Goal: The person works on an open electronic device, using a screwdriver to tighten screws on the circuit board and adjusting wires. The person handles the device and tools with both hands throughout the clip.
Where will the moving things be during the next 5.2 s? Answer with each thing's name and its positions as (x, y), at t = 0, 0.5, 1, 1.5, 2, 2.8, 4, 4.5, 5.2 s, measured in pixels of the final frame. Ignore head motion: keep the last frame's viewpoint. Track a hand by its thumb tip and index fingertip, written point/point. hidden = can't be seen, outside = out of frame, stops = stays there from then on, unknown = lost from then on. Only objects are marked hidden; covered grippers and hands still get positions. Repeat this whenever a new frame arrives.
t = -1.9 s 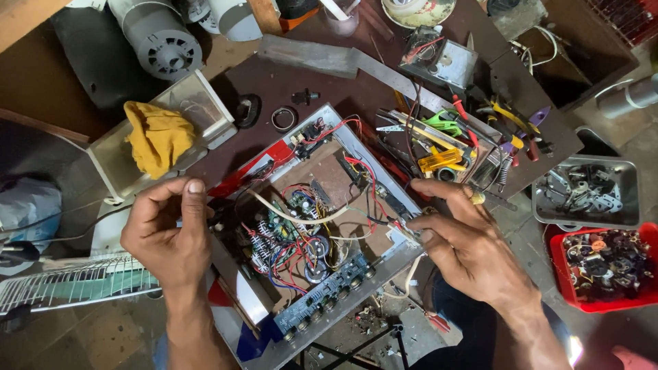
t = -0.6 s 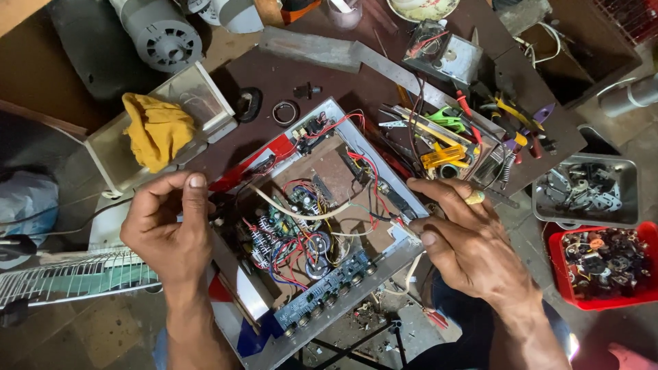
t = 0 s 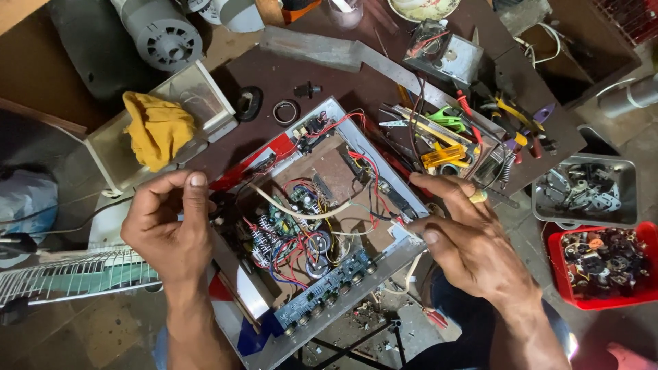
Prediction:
left hand: (196, 175)/(190, 176) (257, 197)/(260, 199) (367, 231)/(375, 224) (370, 218)/(367, 221) (388, 223)/(381, 221) (384, 221)/(376, 217) (383, 218)/(381, 220) (385, 218)/(381, 219) (379, 221)/(381, 219)
right hand: (430, 233)/(408, 230) (407, 229)/(405, 224) (401, 236)/(402, 232) (402, 237)/(406, 231) (396, 227)/(403, 226) (397, 227)/(409, 228) (402, 234)/(401, 234) (405, 237)/(403, 236) (422, 234)/(417, 229)

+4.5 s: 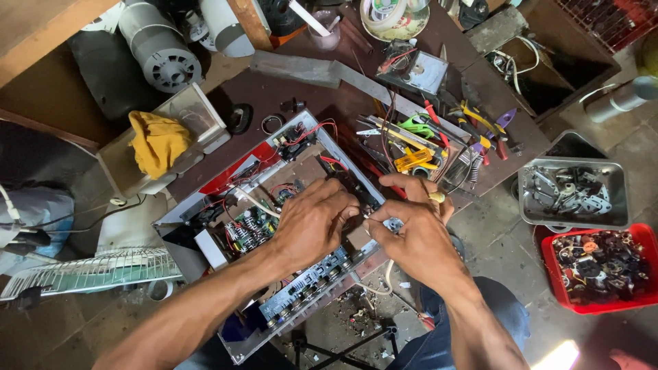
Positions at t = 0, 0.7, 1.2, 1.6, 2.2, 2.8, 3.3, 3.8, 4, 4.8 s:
left hand: (353, 212)/(350, 214) (347, 215)/(351, 214) (346, 218)/(349, 212) (348, 214)/(349, 213) (358, 241)/(361, 241) (364, 221)/(371, 227) (364, 221)/(366, 222) (361, 222)/(366, 223) (362, 223)/(366, 218) (364, 222)/(369, 210)
right hand: (371, 229)/(370, 228) (385, 225)/(380, 221) (393, 212)/(387, 210) (372, 228)/(371, 223) (374, 228)/(374, 226) (385, 228)/(379, 226) (425, 183)/(418, 175) (422, 182)/(425, 163) (423, 188)/(424, 170) (452, 209)/(447, 204)

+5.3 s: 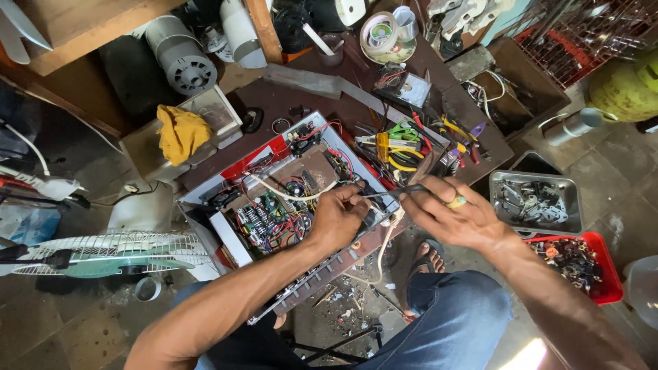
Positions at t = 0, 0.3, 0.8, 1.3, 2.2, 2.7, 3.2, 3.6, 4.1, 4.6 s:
thin dark-handled screwdriver: (399, 191) (399, 190) (398, 192) (396, 190) (397, 189) (443, 151) hidden hidden hidden hidden
left hand: (365, 206)/(366, 192) (365, 208)/(365, 189) (364, 206)/(365, 186) (368, 207)/(368, 185) (372, 215)/(368, 190) (366, 209)/(362, 199) (363, 213)/(359, 197) (344, 196)/(359, 193) (352, 194)/(357, 194) (370, 211)/(365, 209)
right hand: (410, 205)/(404, 200) (411, 203)/(407, 199) (406, 206)/(402, 202) (407, 193)/(409, 207) (409, 200)/(412, 207) (442, 163)/(435, 151) (420, 158)/(417, 158) (416, 161)/(417, 153) (425, 165)/(426, 155) (417, 166)/(420, 154)

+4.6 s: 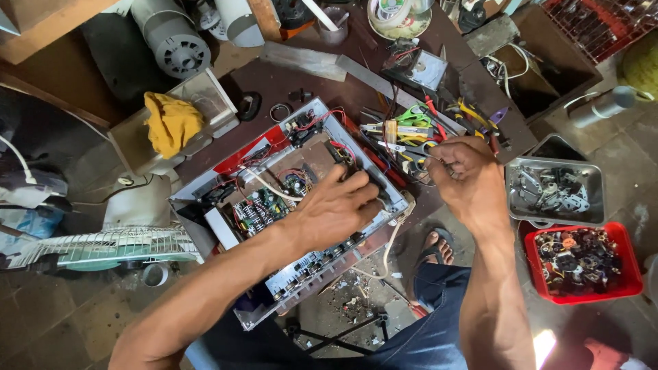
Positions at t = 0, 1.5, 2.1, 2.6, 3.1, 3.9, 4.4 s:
left hand: (372, 213)/(367, 211) (381, 198)/(374, 208) (381, 198)/(374, 208) (380, 198)/(374, 206) (374, 202)/(382, 200) (377, 207)/(388, 188) (376, 207)/(390, 188)
right hand: (427, 161)/(431, 149) (424, 165)/(426, 153) (423, 164)/(426, 153) (424, 164)/(427, 154) (413, 178)/(411, 169) (395, 202)/(392, 194) (396, 203)/(391, 197)

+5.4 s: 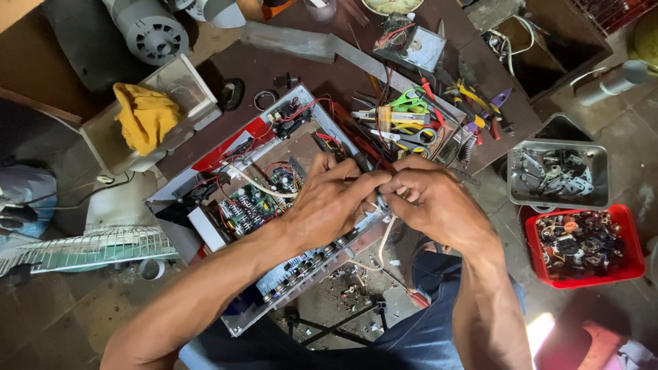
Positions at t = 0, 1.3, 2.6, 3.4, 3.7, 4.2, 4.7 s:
short white wire sleeve: hidden (343, 174) (200, 147) (241, 169) stops
left hand: (371, 204)/(386, 183) (340, 174)/(350, 148) (200, 157)/(179, 136) (236, 175)/(229, 160) stops
right hand: (392, 200)/(385, 195) (370, 208)/(370, 204) (395, 166)/(389, 157) (387, 174)/(382, 164) (382, 176)/(377, 170) (358, 182)/(351, 181) (362, 181)/(361, 180)

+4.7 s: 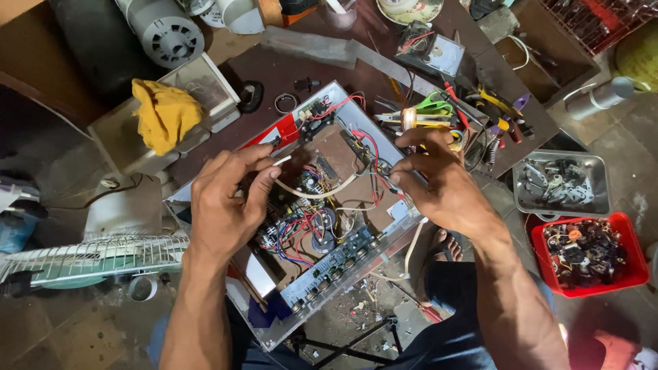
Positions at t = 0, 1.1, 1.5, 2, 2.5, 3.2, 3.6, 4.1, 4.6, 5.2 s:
short white wire sleeve: (282, 160) (283, 161) (284, 162) (284, 163) hidden hidden (146, 145) (156, 144) (162, 143) (165, 142)
left hand: (277, 168)/(272, 150) (279, 171)/(272, 151) (280, 171)/(274, 156) (280, 171)/(275, 153) (193, 154)/(168, 151) (152, 170)/(157, 156) (164, 161)/(160, 153) (169, 162)/(171, 153) (175, 163)/(176, 154) (178, 161)/(180, 153)
right hand: (399, 179)/(397, 178) (413, 182)/(409, 186) (416, 181)/(421, 203) (402, 192)/(416, 202) (402, 195)/(407, 192) (430, 209)/(408, 189) (398, 200)/(399, 203) (397, 199)/(397, 203) (395, 196)/(396, 201) (393, 193)/(396, 193)

